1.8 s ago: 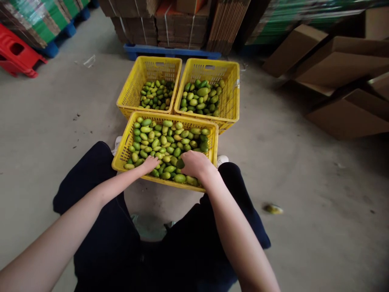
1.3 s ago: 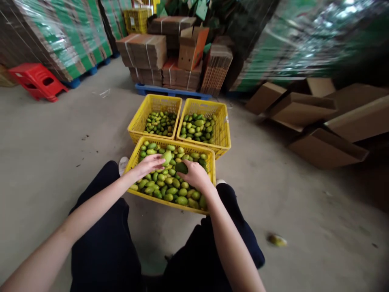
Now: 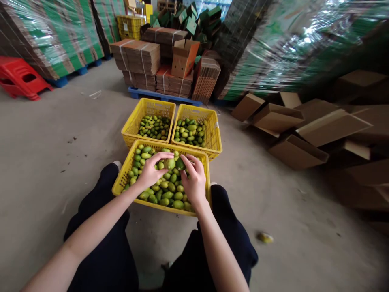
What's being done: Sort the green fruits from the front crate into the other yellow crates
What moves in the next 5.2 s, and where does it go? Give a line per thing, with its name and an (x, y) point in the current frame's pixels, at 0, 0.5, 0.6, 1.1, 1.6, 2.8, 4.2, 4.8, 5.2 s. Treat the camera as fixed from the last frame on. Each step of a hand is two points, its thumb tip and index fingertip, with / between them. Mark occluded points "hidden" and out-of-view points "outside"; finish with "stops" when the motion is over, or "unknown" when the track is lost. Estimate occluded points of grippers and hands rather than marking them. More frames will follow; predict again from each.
dark green mango: (181, 164) (178, 167) (178, 167) (182, 161) (183, 161) (182, 173) (179, 176) (182, 171) (180, 172)
yellow-green mango: (170, 163) (167, 164) (167, 164) (170, 161) (171, 158) (160, 167) stops
left hand: (170, 168)/(173, 158) (168, 155)/(171, 165) (167, 154)/(172, 165) (174, 168)/(171, 153) (172, 166)/(171, 153) (167, 156)/(164, 161) (162, 159)/(166, 162) (165, 156)/(168, 158) (160, 160)/(162, 155)
right hand: (185, 169)/(178, 155) (179, 162)/(177, 165) (179, 161)/(177, 168) (180, 165)/(183, 152) (180, 166)/(185, 156) (181, 162)/(181, 166) (177, 161)/(175, 167) (185, 165)/(183, 159) (184, 162)/(184, 161)

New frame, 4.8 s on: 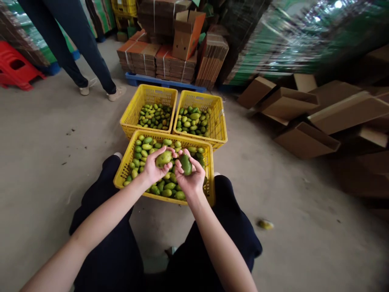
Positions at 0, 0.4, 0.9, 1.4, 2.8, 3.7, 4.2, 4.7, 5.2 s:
yellow-green mango: (163, 158) (163, 161) (162, 161) (163, 160) (146, 149) (158, 169) hidden hidden hidden
left hand: (166, 148)/(170, 150) (161, 152)/(164, 146) (159, 151)/(162, 149) (159, 150)/(163, 147) (145, 141)/(145, 136) (156, 162)/(156, 157) unknown

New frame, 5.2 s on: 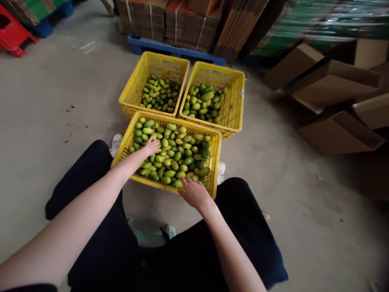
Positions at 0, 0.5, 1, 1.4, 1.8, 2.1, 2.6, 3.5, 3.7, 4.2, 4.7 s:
light green oblong mango: hidden (161, 155) (152, 153) (167, 141) (176, 141) (168, 135) (170, 141) (171, 137) (173, 140) (173, 137) (168, 138)
plump olive-green mango: hidden hidden hidden (186, 146) (197, 141) (183, 147) (187, 146) (195, 145) (191, 144) (189, 149) (181, 144)
left hand: (156, 154)/(163, 148) (166, 151)/(163, 160) (154, 155)/(157, 158) (170, 144)/(174, 140) (181, 153)/(186, 138) (175, 148)/(180, 130) (177, 151)/(181, 134) (175, 145)/(177, 132) (175, 146)/(176, 137) (176, 148)/(177, 131) (172, 146)/(171, 131)
right hand: (180, 189)/(182, 180) (186, 180)/(187, 174) (173, 166)/(175, 160) (182, 151)/(184, 147) (193, 149)/(196, 137) (175, 157)/(185, 147) (179, 152)/(190, 140) (195, 144)/(204, 140) (193, 145)/(200, 143) (179, 154)/(189, 140) (176, 152)/(188, 139)

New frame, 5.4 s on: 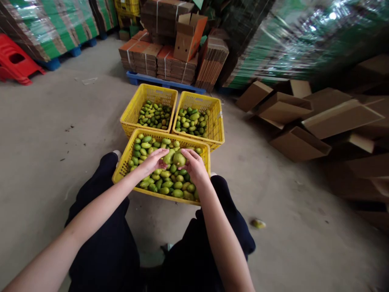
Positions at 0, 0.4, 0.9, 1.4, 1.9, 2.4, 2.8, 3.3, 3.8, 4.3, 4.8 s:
light green oblong mango: (168, 157) (162, 155) (159, 155) (159, 160) (157, 158) (157, 156) (161, 159) (167, 156) (168, 152) (169, 150) (158, 155)
left hand: (170, 151)/(169, 152) (166, 148)/(167, 151) (166, 140)/(169, 154) (160, 145)/(162, 151) (160, 147)/(162, 152) (158, 151)/(162, 153) (160, 153)/(162, 155) (167, 147)/(167, 145) (170, 160)/(168, 148) (171, 156)/(167, 146) (162, 143)/(163, 149)
right hand: (181, 150)/(181, 152) (182, 150)/(179, 150) (184, 150)/(183, 152) (180, 150)/(179, 154) (181, 149)/(180, 155) (185, 153)/(182, 154) (180, 155)/(179, 156) (185, 150)/(181, 151) (176, 158)/(180, 148) (175, 159)/(184, 144) (184, 146)/(180, 152)

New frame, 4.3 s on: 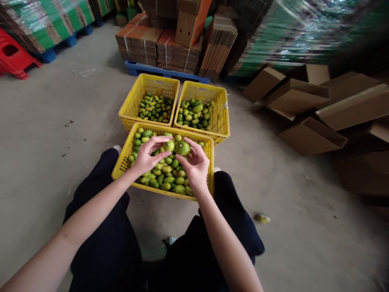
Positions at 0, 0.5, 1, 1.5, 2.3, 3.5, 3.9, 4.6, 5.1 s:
light green oblong mango: (169, 146) (158, 151) (158, 150) (161, 150) (160, 151) (161, 151) (163, 147) (166, 145) (166, 142)
plump olive-green mango: (182, 148) (184, 154) (181, 156) (183, 158) (184, 158) (181, 154) (184, 148) (180, 147) (186, 145)
left hand: (171, 152)/(166, 141) (162, 138)/(163, 144) (155, 135)/(165, 142) (161, 138)/(169, 142) (163, 138)/(169, 140) (158, 140)/(162, 135) (157, 139)/(162, 138) (165, 144)/(165, 133) (171, 147)/(164, 132)
right hand: (175, 155)/(185, 139) (186, 141)/(182, 148) (184, 141)/(178, 146) (188, 140)/(181, 147) (190, 142)/(181, 148) (187, 145)/(187, 143) (188, 144)/(183, 141) (182, 141)/(186, 138) (181, 151)/(191, 131)

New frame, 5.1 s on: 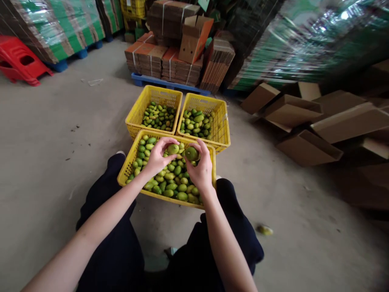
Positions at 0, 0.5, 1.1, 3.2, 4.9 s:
left hand: (178, 154)/(171, 140) (172, 150)/(172, 137) (168, 145)/(175, 149) (153, 199)/(152, 194) (157, 169)/(158, 169)
right hand: (186, 158)/(196, 141) (182, 157)/(192, 147) (199, 147)/(190, 149) (203, 147)/(201, 152) (192, 173)/(193, 167)

